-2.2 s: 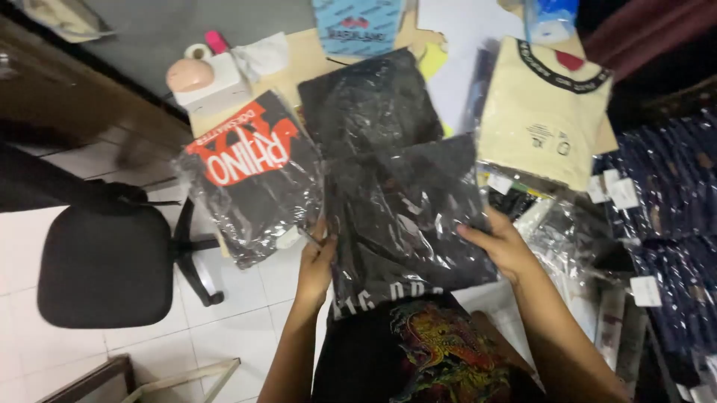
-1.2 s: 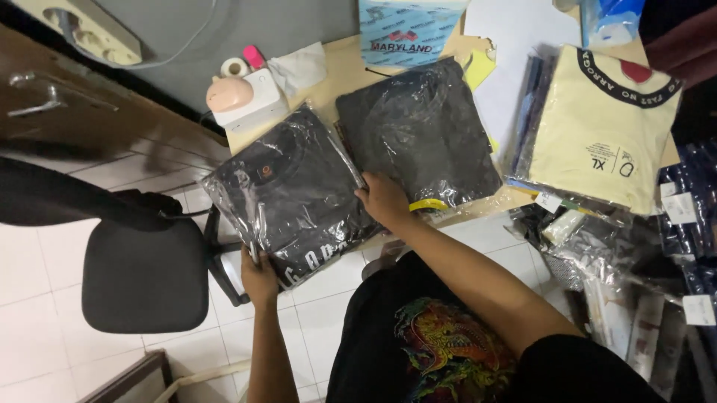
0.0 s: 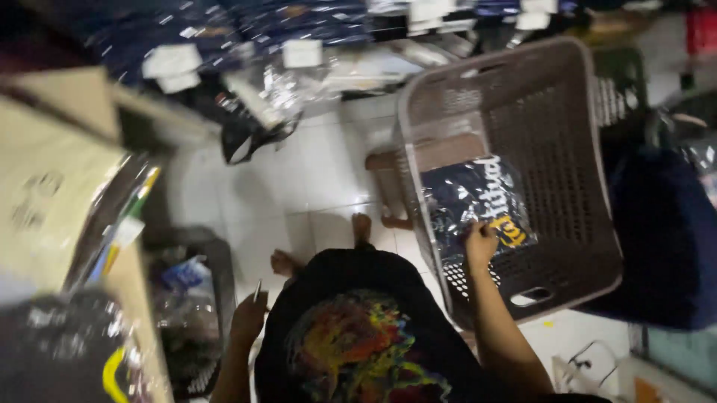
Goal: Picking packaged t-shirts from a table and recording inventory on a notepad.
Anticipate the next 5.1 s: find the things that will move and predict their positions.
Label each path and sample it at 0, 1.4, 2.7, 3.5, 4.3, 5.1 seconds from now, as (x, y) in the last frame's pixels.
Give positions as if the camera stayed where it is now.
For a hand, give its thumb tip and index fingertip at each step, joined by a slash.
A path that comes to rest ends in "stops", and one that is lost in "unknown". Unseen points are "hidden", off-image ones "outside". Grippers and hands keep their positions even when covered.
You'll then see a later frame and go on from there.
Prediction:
bagged navy 'fattitude' t-shirt: (476, 207) (523, 170) outside outside outside hidden
silver pen: (258, 292) (240, 263) outside hidden outside (266, 282)
left hand: (264, 297)/(266, 305) (266, 260)/(273, 254) outside outside outside (274, 276)/(273, 279)
right hand: (481, 222)/(470, 226) (555, 192)/(545, 180) outside outside (143, 372)/(154, 358) (476, 250)/(471, 244)

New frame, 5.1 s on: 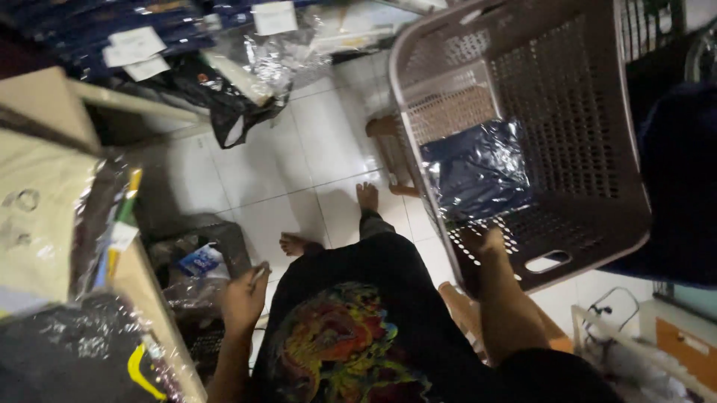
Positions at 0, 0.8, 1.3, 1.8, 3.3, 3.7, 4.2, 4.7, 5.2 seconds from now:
bagged navy t-shirt with small green print: (476, 171) (512, 127) (565, 150) (339, 401) outside outside outside outside outside
silver pen: (258, 275) (257, 289) (257, 296) hidden outside outside outside outside outside
left hand: (264, 270)/(266, 271) (279, 304)/(274, 309) (269, 294)/(274, 297) (231, 276)/(255, 274) outside outside outside outside outside
right hand: (480, 217)/(475, 211) (479, 193)/(474, 192) (527, 201)/(528, 181) (524, 229)/(528, 200) (151, 397)/(103, 395) outside outside outside outside

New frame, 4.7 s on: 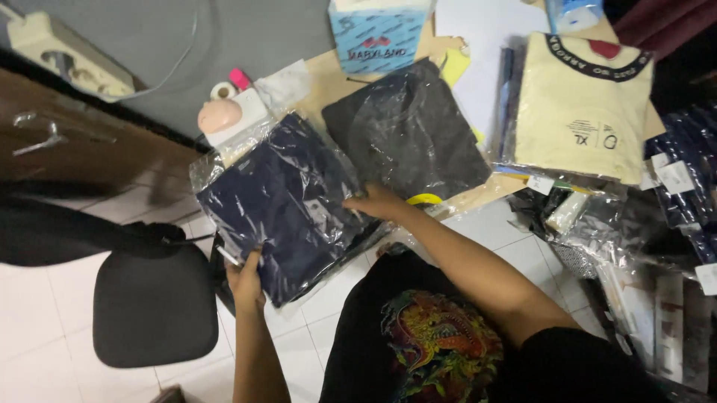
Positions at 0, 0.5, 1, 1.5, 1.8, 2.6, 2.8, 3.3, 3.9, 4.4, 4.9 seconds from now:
bagged navy t-shirt with small green print: (286, 210) (304, 196) stops
stack of bagged t-shirts topped by a cream XL shirt: (579, 110) (579, 110) (579, 110) (579, 110) (579, 110) (579, 110) (579, 110) (579, 110) (569, 112) (584, 87) (580, 81)
silver pen: (230, 257) (248, 230) (251, 245) (457, 305) (606, 348) (579, 355) (587, 358) (589, 354) (632, 309) (637, 265) (650, 250)
left hand: (264, 239)/(247, 247) (284, 228)/(267, 229) (280, 236)/(263, 245) (327, 245)/(316, 254) (573, 328)/(584, 302) unknown
right hand: (340, 201)/(362, 189) (371, 206)/(375, 195) (435, 235)/(432, 214) (556, 341)/(559, 319) (591, 352)/(584, 333) (578, 364)/(563, 356) (574, 367)/(570, 362) (578, 359)/(573, 362) (616, 307)/(604, 314) (621, 266)/(612, 274) (636, 257)/(634, 269)

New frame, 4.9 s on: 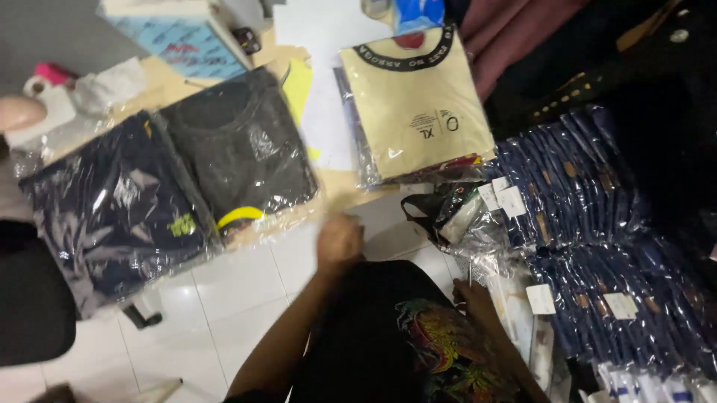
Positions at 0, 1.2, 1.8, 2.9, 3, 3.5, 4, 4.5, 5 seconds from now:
bagged dark grey t-shirt with yellow print: (241, 151) (272, 159) (283, 162) stops
silver pen: (469, 274) hidden (493, 331) (491, 360) (484, 362) (465, 356) (458, 353) (461, 360) (460, 362)
left hand: (360, 227)/(355, 228) (335, 195)/(337, 183) (421, 174)/(453, 141) (428, 180)/(442, 159) (427, 178)/(442, 158) (434, 197)/(460, 177) (433, 194)/(447, 198) (426, 195)/(449, 181) (421, 200)/(449, 187)
right hand: (455, 281)/(457, 292) (468, 329)/(471, 324) (483, 331)/(484, 348) (482, 344)/(483, 342) (475, 350)/(478, 347) (448, 363)/(458, 348) (435, 369)/(443, 359) (445, 365)/(447, 362) (448, 365)/(444, 368)

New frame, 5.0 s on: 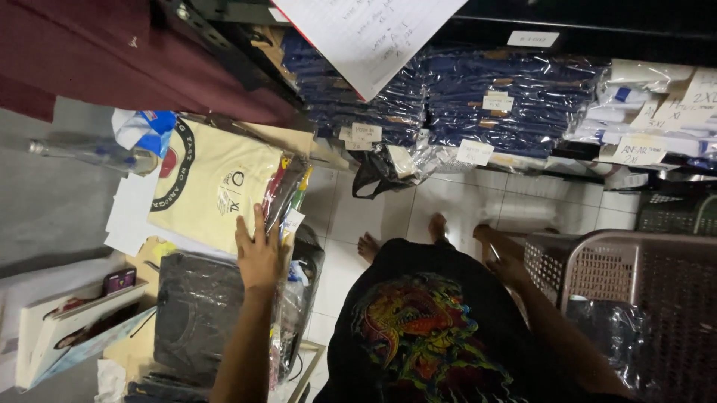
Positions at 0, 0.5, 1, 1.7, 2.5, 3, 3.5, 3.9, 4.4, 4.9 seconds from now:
stack of bagged t-shirts topped by a cream XL shirt: (222, 185) (219, 183) (221, 181) (218, 182) (218, 183) (216, 183) (212, 180) (203, 179) (220, 185) (208, 191)
silver pen: (495, 253) (497, 247) (496, 249) (494, 250) (496, 254) (495, 251) (494, 248) (494, 252) (489, 239) (439, 218)
left hand: (281, 241)/(276, 217) (266, 243)/(271, 215) (275, 246)/(278, 218) (259, 234)/(271, 210) (248, 227)/(261, 211) (249, 228)/(260, 215) (238, 227)/(235, 221) (233, 230)/(224, 228) (253, 223)/(243, 203) (278, 196)/(290, 178)
right hand: (487, 267)/(492, 268) (487, 258)/(494, 264) (489, 257)/(494, 265) (484, 264)/(490, 269) (487, 262)/(494, 271) (486, 261)/(495, 269) (484, 259)/(492, 265) (487, 265)/(491, 269) (477, 230)/(473, 222) (426, 204)/(409, 197)

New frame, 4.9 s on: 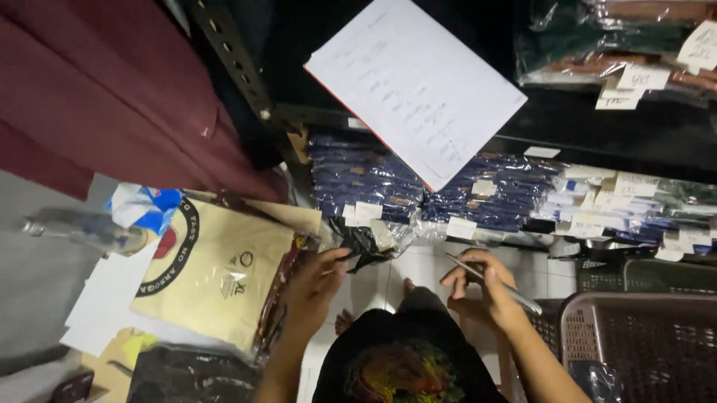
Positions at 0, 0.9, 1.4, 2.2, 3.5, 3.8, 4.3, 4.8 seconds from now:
silver pen: (493, 283) (439, 19) (425, 40) (425, 45) (441, 27) (431, 30) (424, 33) (444, 29)
lined notepad with red cover: (414, 92) (427, 146) (419, 136) (414, 136) (415, 132) (413, 131) (409, 130) (414, 133)
left hand: (345, 269)/(347, 253) (443, 181)/(448, 193) (381, 140)/(383, 148) (378, 138)/(368, 125) (379, 138)/(369, 124) (377, 136)/(367, 122) (376, 135)/(363, 121) (381, 138)/(379, 135)
right hand: (482, 271)/(457, 267) (390, 48)/(399, 52) (376, 71)/(401, 73) (376, 72)/(401, 73) (386, 49)/(406, 57) (378, 57)/(404, 64) (372, 62)/(395, 64) (390, 61)/(411, 66)

